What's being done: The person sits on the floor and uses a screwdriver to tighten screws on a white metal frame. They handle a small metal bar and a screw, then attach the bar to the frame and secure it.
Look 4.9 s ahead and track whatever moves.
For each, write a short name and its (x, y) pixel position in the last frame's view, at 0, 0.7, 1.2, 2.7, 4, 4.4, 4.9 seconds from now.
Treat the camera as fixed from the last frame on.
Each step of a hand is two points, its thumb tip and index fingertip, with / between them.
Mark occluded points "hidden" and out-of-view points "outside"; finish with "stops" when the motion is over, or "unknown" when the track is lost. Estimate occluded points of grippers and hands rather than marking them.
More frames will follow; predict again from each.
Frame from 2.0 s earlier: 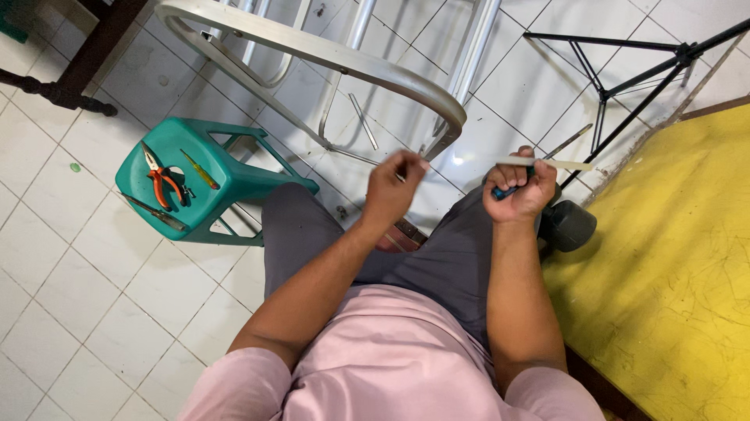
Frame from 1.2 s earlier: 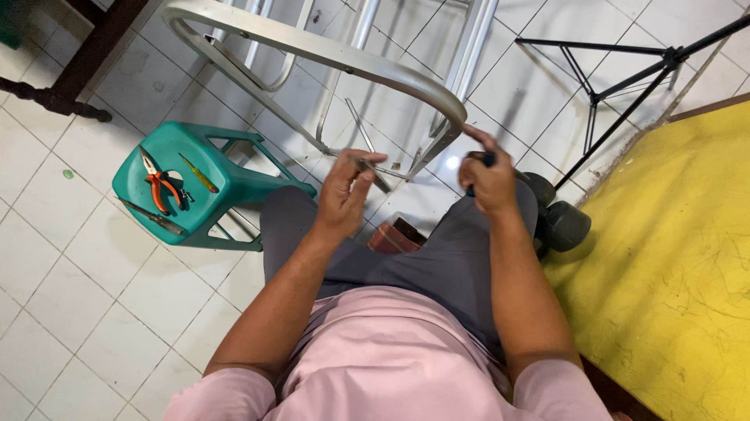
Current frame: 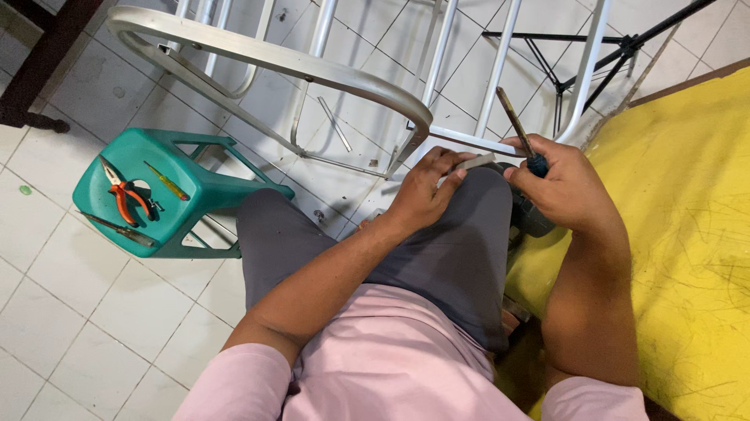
aluminium folding rack frame: (352, 80) (339, 86) (346, 93) (346, 96) (320, 82) (423, 73) (462, 71)
dark blue-handled screwdriver: (524, 138) (500, 151) (511, 147) (504, 151) (451, 150) (494, 162) (456, 179)
flat metal bar with holes: (466, 167) (476, 171) (482, 169) (406, 186) (191, 114) (286, 138) (314, 153)
left hand: (461, 170)/(470, 155) (467, 172)/(475, 154) (473, 175)/(479, 160) (405, 192)/(416, 179) (210, 102)/(215, 107) (302, 129)/(300, 139) (321, 149)/(330, 173)
right hand: (504, 170)/(500, 152) (488, 179)/(494, 155) (493, 175)/(500, 158) (485, 179)/(494, 159) (423, 171)/(429, 154) (480, 132)/(485, 131) (439, 170)/(447, 159)

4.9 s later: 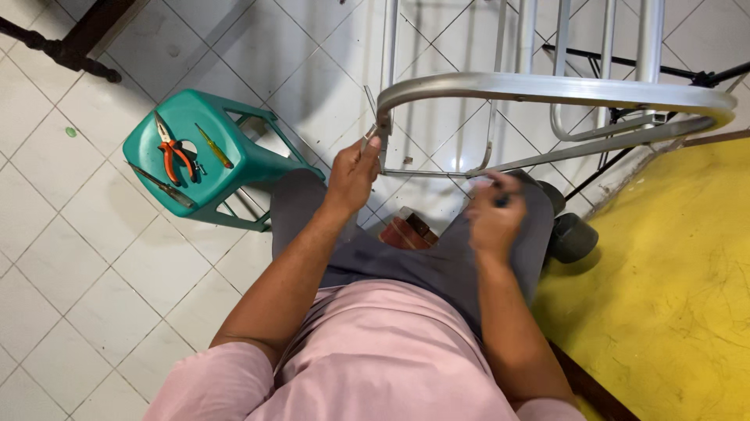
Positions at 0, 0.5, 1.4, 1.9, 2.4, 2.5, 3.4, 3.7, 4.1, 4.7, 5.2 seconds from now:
aluminium folding rack frame: (545, 90) (543, 114) (512, 120) (493, 109) (490, 107) (490, 107) (486, 102) (484, 102) (483, 105) (496, 104) (498, 104)
dark blue-handled screwdriver: (498, 194) (421, 158) (410, 190) (449, 221) (521, 205) (524, 197) (455, 144) (439, 142) (440, 144) (473, 146) (451, 156)
flat metal bar with holes: (368, 143) (365, 204) (354, 195) (388, 211) (464, 201) (469, 188) (406, 125) (383, 121) (384, 126) (441, 133) (428, 158)
left hand: (377, 139)/(378, 165) (369, 145)/(381, 149) (315, 127)/(323, 133) (292, 136)/(309, 106) (342, 138)/(324, 103) (346, 139)/(325, 102) (342, 127)/(322, 88) (329, 126)/(323, 92) (330, 119)/(329, 93) (343, 123)/(331, 91) (371, 137)/(320, 87)
right hand: (483, 182)/(493, 173) (390, 163)/(394, 156) (379, 217)/(375, 204) (432, 244)/(431, 235) (498, 228)/(494, 222) (500, 219)/(499, 211) (431, 154)/(431, 150) (416, 145)/(419, 149) (414, 149)/(415, 147) (452, 159)/(448, 166) (432, 162)/(430, 164)

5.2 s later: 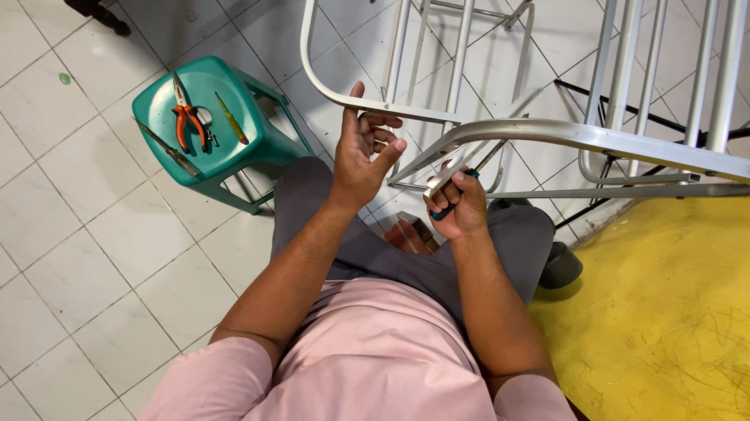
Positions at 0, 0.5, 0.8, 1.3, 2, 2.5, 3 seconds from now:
aluminium folding rack frame: (548, 129) (551, 129) (551, 132) (560, 135) (518, 120) stops
dark blue-handled screwdriver: (475, 171) (474, 174) (475, 179) (478, 182) (457, 226) (434, 249) (385, 207)
flat metal bar with holes: (451, 170) (461, 162) (467, 162) (473, 167) (457, 196) (405, 238) (357, 191)
left hand: (403, 140)/(358, 82) (402, 148)/(360, 89) (408, 160)/(363, 100) (414, 166)/(365, 107) (406, 185)/(395, 147) (406, 239)/(405, 248) (364, 192)/(369, 205)
right hand: (455, 173)/(453, 175) (452, 171)/(455, 179) (453, 176)/(453, 181) (459, 180)/(451, 180) (447, 213)/(451, 225) (423, 268)/(430, 271) (373, 227)/(375, 226)

